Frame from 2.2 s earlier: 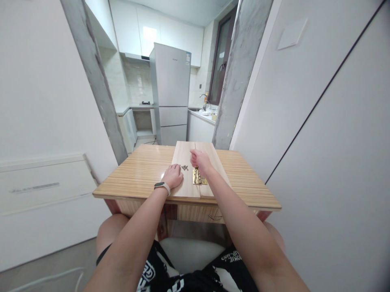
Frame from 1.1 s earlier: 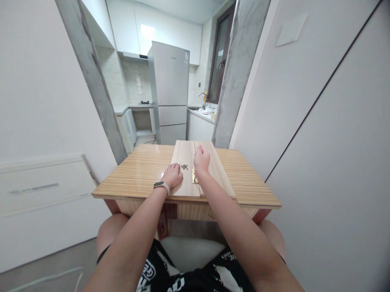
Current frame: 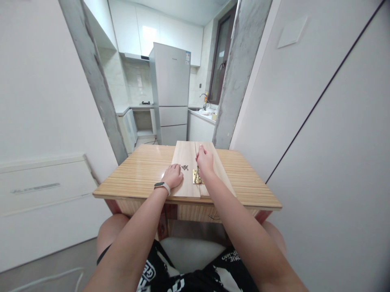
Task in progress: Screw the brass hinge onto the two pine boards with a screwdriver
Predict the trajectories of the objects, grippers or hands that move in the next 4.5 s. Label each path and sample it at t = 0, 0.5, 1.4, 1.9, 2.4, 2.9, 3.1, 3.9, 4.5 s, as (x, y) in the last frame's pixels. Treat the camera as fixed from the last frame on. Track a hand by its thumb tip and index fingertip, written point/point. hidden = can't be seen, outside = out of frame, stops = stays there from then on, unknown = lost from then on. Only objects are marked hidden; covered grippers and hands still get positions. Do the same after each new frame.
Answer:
right hand: (199, 144)/(199, 156) (192, 148)/(197, 158) (206, 143)/(201, 155) (197, 144)/(198, 157) (199, 148)/(200, 156) (194, 151)/(198, 156) (192, 161)/(199, 160) (191, 162)/(201, 165) (193, 168)/(196, 164)

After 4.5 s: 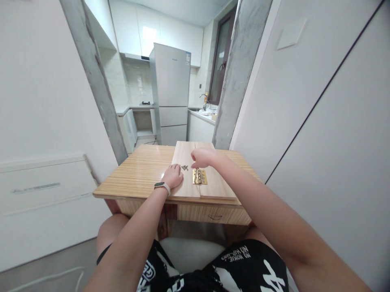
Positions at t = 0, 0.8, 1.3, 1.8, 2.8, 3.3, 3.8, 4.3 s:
right hand: (193, 168)/(196, 164) (194, 168)/(196, 164) (197, 166)/(199, 166) (187, 161)/(200, 164) (196, 163)/(201, 162) (190, 162)/(201, 160) (199, 167)/(197, 163) (190, 159)/(201, 160)

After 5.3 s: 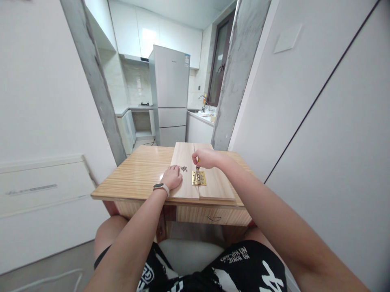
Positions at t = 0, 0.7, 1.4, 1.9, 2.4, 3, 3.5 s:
yellow and black screwdriver: (197, 167) (197, 165) (197, 165) (198, 166) (197, 169) (200, 165) (207, 166)
left hand: (180, 174)/(181, 169) (180, 174)/(181, 169) (180, 174)/(181, 170) (180, 174)/(181, 169) (179, 174)/(181, 169) (180, 174)/(181, 168) (190, 175)/(191, 167)
right hand: (197, 167)/(195, 166) (196, 168)/(195, 164) (196, 168)/(195, 163) (197, 165)/(195, 162) (192, 161)/(197, 163) (206, 165)/(199, 165) (211, 166)/(207, 166)

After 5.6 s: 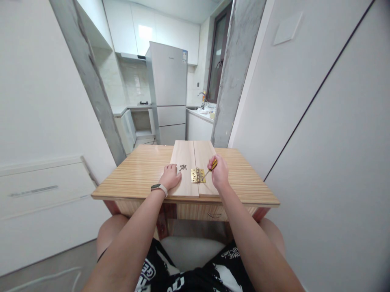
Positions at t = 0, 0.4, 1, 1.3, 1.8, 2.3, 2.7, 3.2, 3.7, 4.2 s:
yellow and black screwdriver: (211, 167) (206, 166) (203, 171) stops
right hand: (216, 154)/(213, 163) (205, 151)/(204, 156) (197, 151)/(203, 161) (201, 149)/(201, 160) (199, 150)/(202, 159) (204, 145)/(201, 157) (192, 146)/(199, 160) (199, 147)/(197, 161) (194, 147)/(201, 159) (193, 149)/(202, 159)

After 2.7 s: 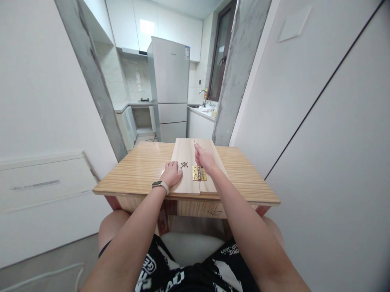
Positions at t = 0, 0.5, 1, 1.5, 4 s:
right hand: (194, 143)/(201, 157) (202, 144)/(199, 158) (196, 144)/(204, 156) (195, 146)/(204, 156) (204, 143)/(204, 155)

